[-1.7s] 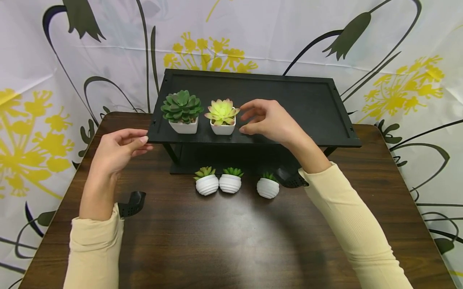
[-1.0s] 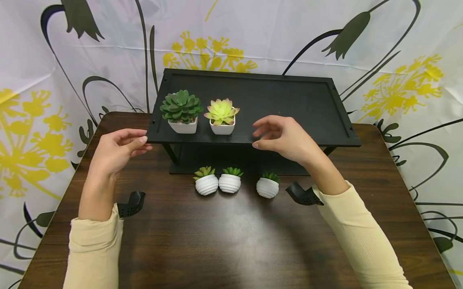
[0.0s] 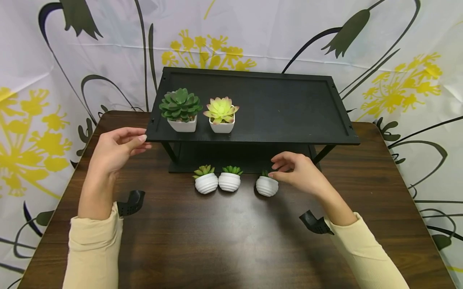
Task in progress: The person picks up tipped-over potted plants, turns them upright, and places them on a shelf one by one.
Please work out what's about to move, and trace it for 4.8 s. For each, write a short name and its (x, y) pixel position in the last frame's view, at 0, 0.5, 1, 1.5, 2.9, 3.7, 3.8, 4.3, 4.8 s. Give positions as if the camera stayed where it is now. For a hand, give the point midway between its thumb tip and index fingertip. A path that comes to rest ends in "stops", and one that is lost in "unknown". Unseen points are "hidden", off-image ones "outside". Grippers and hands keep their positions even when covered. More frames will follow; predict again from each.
right hand: (261, 169) (268, 180) (266, 184) (261, 183) (261, 185) (259, 190) (258, 190) (258, 190) (263, 188)

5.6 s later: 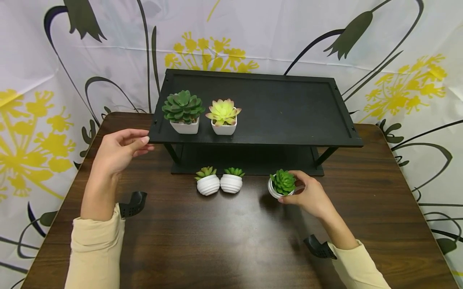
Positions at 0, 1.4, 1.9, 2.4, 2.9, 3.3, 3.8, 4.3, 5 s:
green succulent in round white ribbed pot: (281, 184) (291, 154) (289, 138) (278, 126) (265, 121) (260, 118) (255, 117) stops
right hand: (273, 187) (280, 158) (278, 142) (269, 131) (256, 126) (252, 124) (248, 122) (250, 122) (258, 131)

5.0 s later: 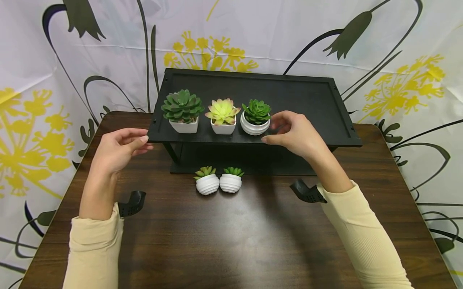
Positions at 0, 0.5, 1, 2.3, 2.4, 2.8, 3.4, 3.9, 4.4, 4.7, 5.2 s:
green succulent in round white ribbed pot: (231, 180) (231, 180) (231, 180) (231, 180) (231, 180) (231, 180) (229, 185) (231, 190) (235, 192) stops
right hand: (257, 130) (257, 143) (249, 160) (227, 183) (227, 184) (226, 183) (224, 182) (224, 190) (228, 193) stops

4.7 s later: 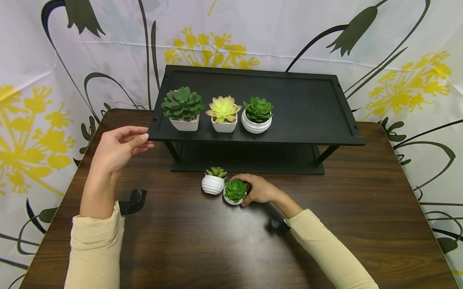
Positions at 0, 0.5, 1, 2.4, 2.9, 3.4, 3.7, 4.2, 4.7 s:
green succulent in round white ribbed pot: (235, 191) (236, 191) (239, 191) (246, 188) (251, 187) (259, 186) (264, 182) (270, 176) (280, 165)
right hand: (227, 193) (228, 192) (230, 190) (238, 189) (242, 187) (250, 186) (254, 184) (261, 178) (270, 168)

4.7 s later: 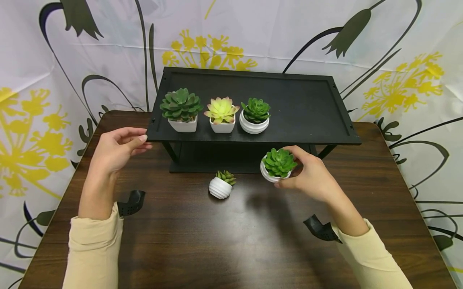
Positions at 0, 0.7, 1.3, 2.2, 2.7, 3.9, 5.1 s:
green succulent in round white ribbed pot: (278, 165) (295, 141) (295, 129) (295, 120) stops
right hand: (268, 168) (284, 144) (283, 132) (284, 124) (283, 122) (283, 121) (292, 135)

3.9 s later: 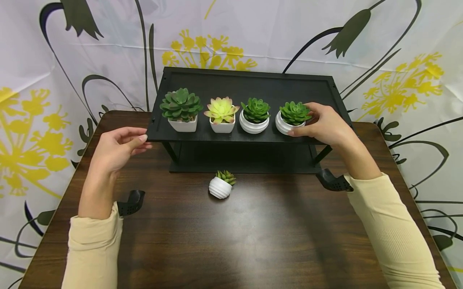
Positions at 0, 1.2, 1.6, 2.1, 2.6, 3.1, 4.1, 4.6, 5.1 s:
right hand: (283, 121) (292, 135) (286, 147) (270, 164) (245, 182) (229, 190) (218, 191) stops

